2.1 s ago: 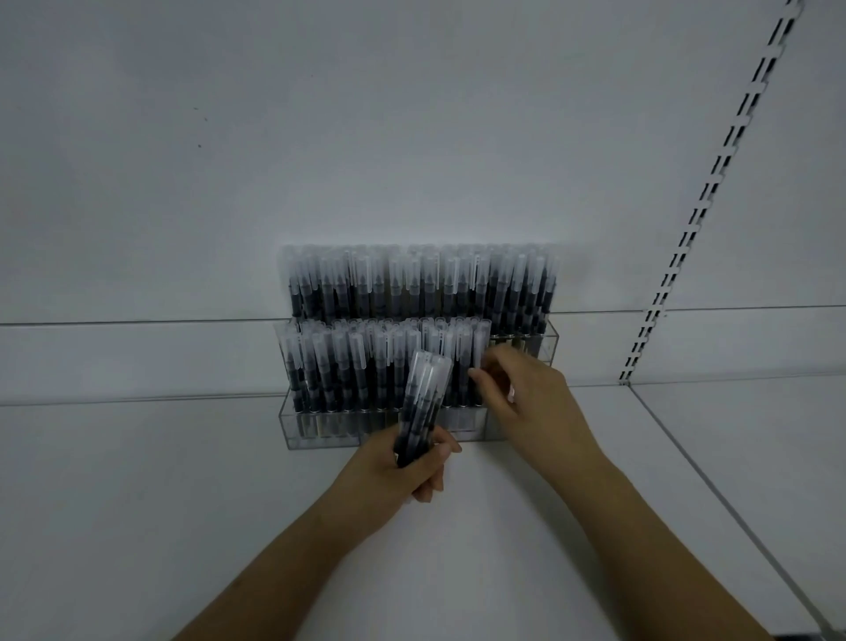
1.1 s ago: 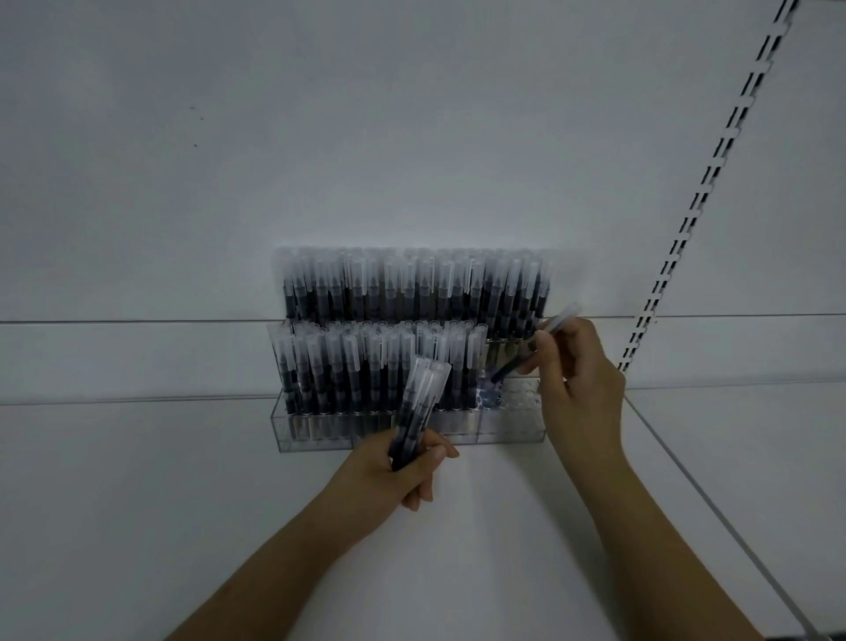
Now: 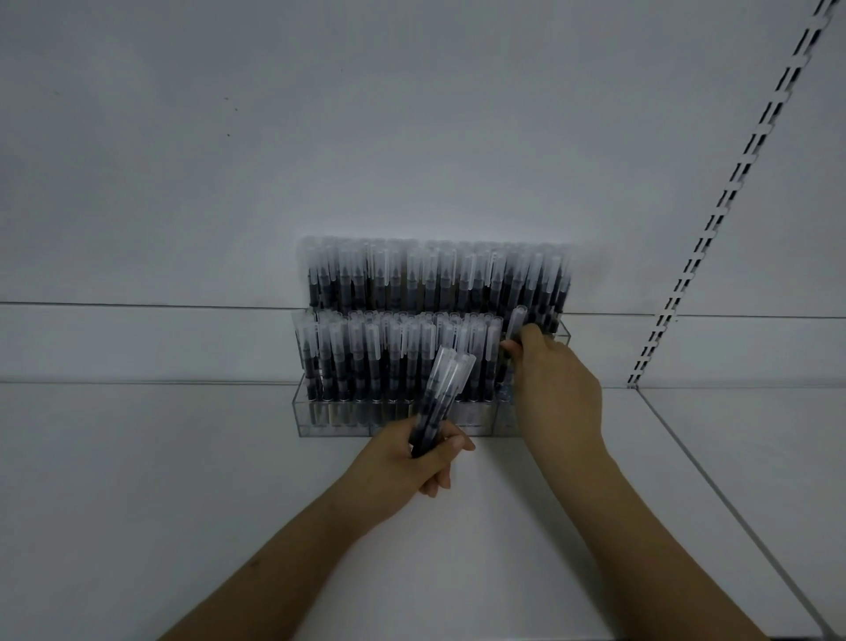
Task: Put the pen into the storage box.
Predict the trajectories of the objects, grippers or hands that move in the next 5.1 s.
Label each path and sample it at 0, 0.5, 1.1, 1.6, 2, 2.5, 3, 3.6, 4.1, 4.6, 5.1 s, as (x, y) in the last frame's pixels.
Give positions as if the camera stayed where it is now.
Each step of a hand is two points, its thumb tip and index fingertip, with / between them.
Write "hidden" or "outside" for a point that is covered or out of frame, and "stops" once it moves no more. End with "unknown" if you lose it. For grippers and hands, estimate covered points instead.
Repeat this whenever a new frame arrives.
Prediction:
black pen with clear cap: hidden hidden hidden hidden (539, 344) (520, 337) (505, 359) hidden hidden hidden hidden
black pen with clear cap: hidden hidden hidden hidden hidden hidden hidden hidden (508, 362) (526, 357) (511, 366)
right hand: (520, 360)/(524, 361) (532, 386)/(517, 362) (512, 384)/(525, 384) (462, 404)/(465, 406) (566, 323)/(562, 326) (527, 316)/(536, 330) (506, 353)/(515, 360) (460, 411)/(451, 412) (511, 362)/(507, 365) (532, 338)/(540, 342) (510, 366)/(518, 384)

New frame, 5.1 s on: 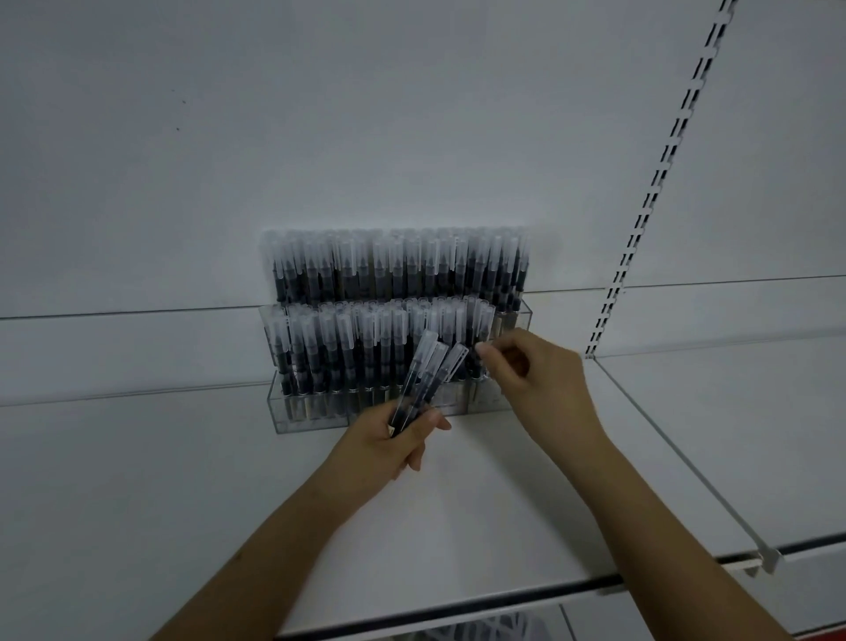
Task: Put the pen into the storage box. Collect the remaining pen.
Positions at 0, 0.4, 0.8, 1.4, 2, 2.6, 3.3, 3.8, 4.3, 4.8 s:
black pen with clear cap: (442, 378) (502, 346) (508, 315) (483, 339) hidden hidden hidden hidden hidden hidden
black pen with clear cap: hidden hidden hidden hidden (438, 370) (509, 322) (485, 343) hidden hidden hidden
black pen with clear cap: hidden hidden hidden hidden hidden (415, 382) (418, 384) (425, 390) (524, 319) (493, 349)
left hand: (436, 408)/(446, 426) (437, 411)/(447, 430) (436, 411)/(448, 431) (436, 412)/(448, 429) (437, 412)/(447, 432) (432, 407)/(447, 433) (433, 407)/(448, 432) (443, 425)/(450, 441) (470, 478)/(488, 441) (471, 476)/(491, 442)
right hand: (479, 343)/(488, 360) (525, 318)/(513, 334) (522, 287)/(523, 304) (503, 321)/(506, 344) (445, 362)/(446, 369) (520, 297)/(527, 306) (490, 340)/(499, 346) (432, 380)/(437, 392) (531, 302)/(537, 303) (494, 338)/(509, 350)

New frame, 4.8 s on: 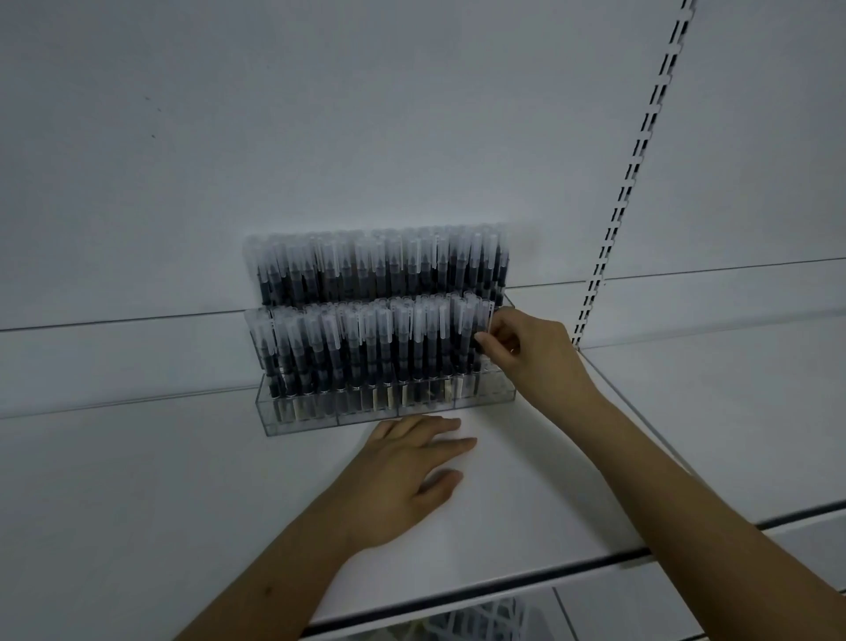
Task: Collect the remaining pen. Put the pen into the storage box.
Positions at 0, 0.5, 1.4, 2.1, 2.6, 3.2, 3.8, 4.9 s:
bunch of black pens: hidden hidden outside outside outside outside outside (485, 359)
left hand: (459, 469)/(478, 435) (421, 438)/(434, 416) outside outside outside outside outside (497, 397)/(508, 403)
right hand: (478, 333)/(493, 344) (405, 283)/(397, 287) outside outside outside outside (77, 435)/(157, 351) (534, 407)/(534, 389)

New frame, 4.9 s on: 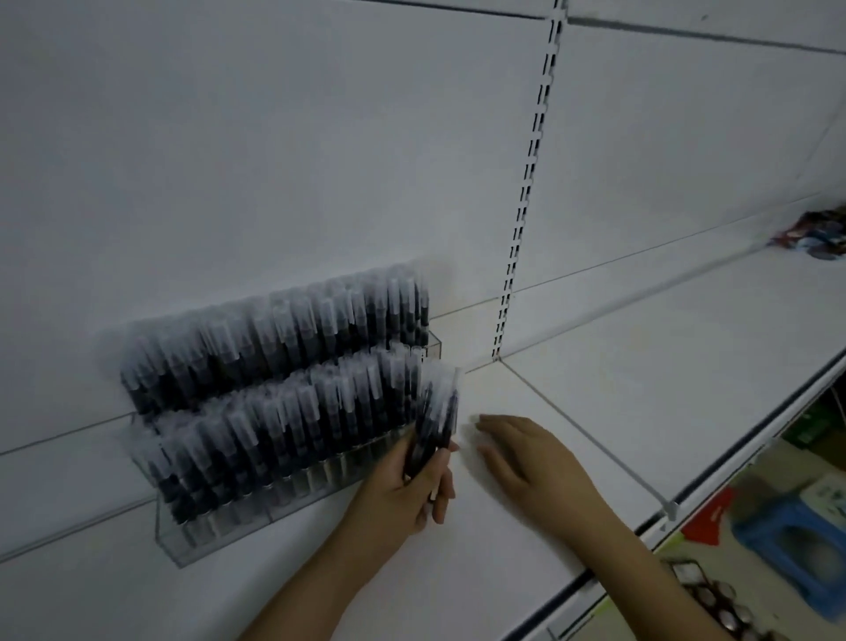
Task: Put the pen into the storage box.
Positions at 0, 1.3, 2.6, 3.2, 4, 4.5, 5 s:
bunch of black pens: (432, 423) (418, 411) (403, 415) (403, 414) (394, 415) (396, 415) (410, 415)
black pen with clear cap: hidden hidden (434, 359) (423, 378) hidden hidden hidden
black pen with clear cap: hidden hidden hidden hidden (456, 356) (428, 381) hidden
left hand: (446, 449)/(458, 451) (433, 443)/(439, 445) (421, 438)/(433, 452) (422, 437)/(431, 455) (412, 432)/(435, 453) (416, 431)/(435, 453) (428, 440)/(444, 464)
right hand: (480, 443)/(473, 419) (433, 353)/(421, 351) (432, 342)/(441, 349) (441, 368)/(446, 378) (461, 346)/(464, 348) (426, 375)/(440, 380) (409, 414)/(429, 423)

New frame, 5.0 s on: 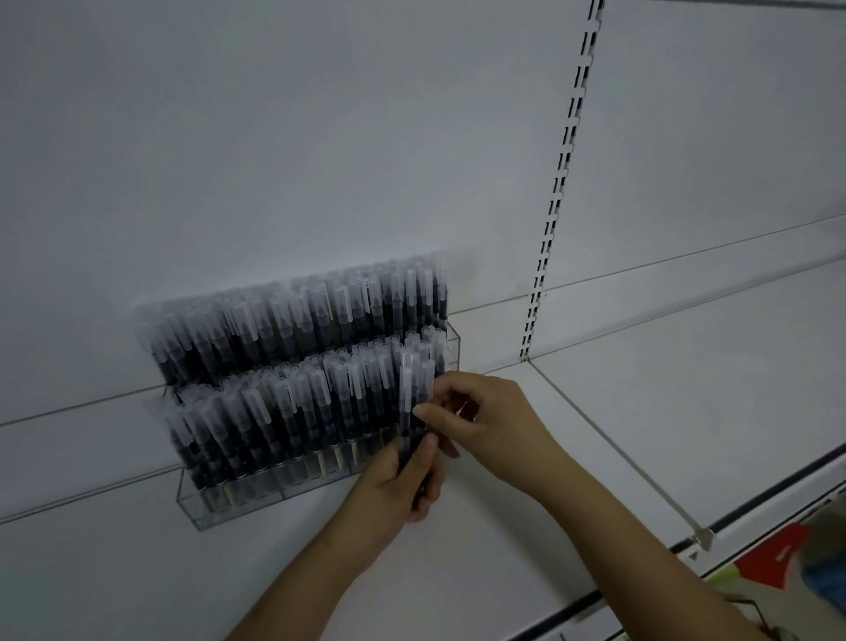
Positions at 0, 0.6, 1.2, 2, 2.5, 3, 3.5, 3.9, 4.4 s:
black pen with clear cap: (424, 403) (470, 329) (445, 368) hidden hidden hidden hidden hidden hidden
black pen with clear cap: hidden hidden hidden (484, 319) (455, 357) (453, 362) hidden hidden hidden
black pen with clear cap: hidden hidden hidden (407, 415) (407, 415) (408, 415) (484, 353) (467, 360) (458, 374)
left hand: (436, 436)/(450, 461) (432, 432)/(451, 457) (432, 433)/(450, 457) (434, 435)/(452, 459) (433, 434)/(451, 458) (434, 433)/(455, 458) (458, 472)/(475, 454) (479, 512)/(489, 456) (480, 511)/(489, 457)
right hand: (416, 407)/(435, 418) (475, 314)/(481, 330) (456, 355)/(467, 365) (485, 318)/(488, 324) (455, 351)/(461, 356) (454, 377)/(458, 392) (491, 340)/(493, 345) (471, 346)/(478, 351) (459, 358)/(472, 362)

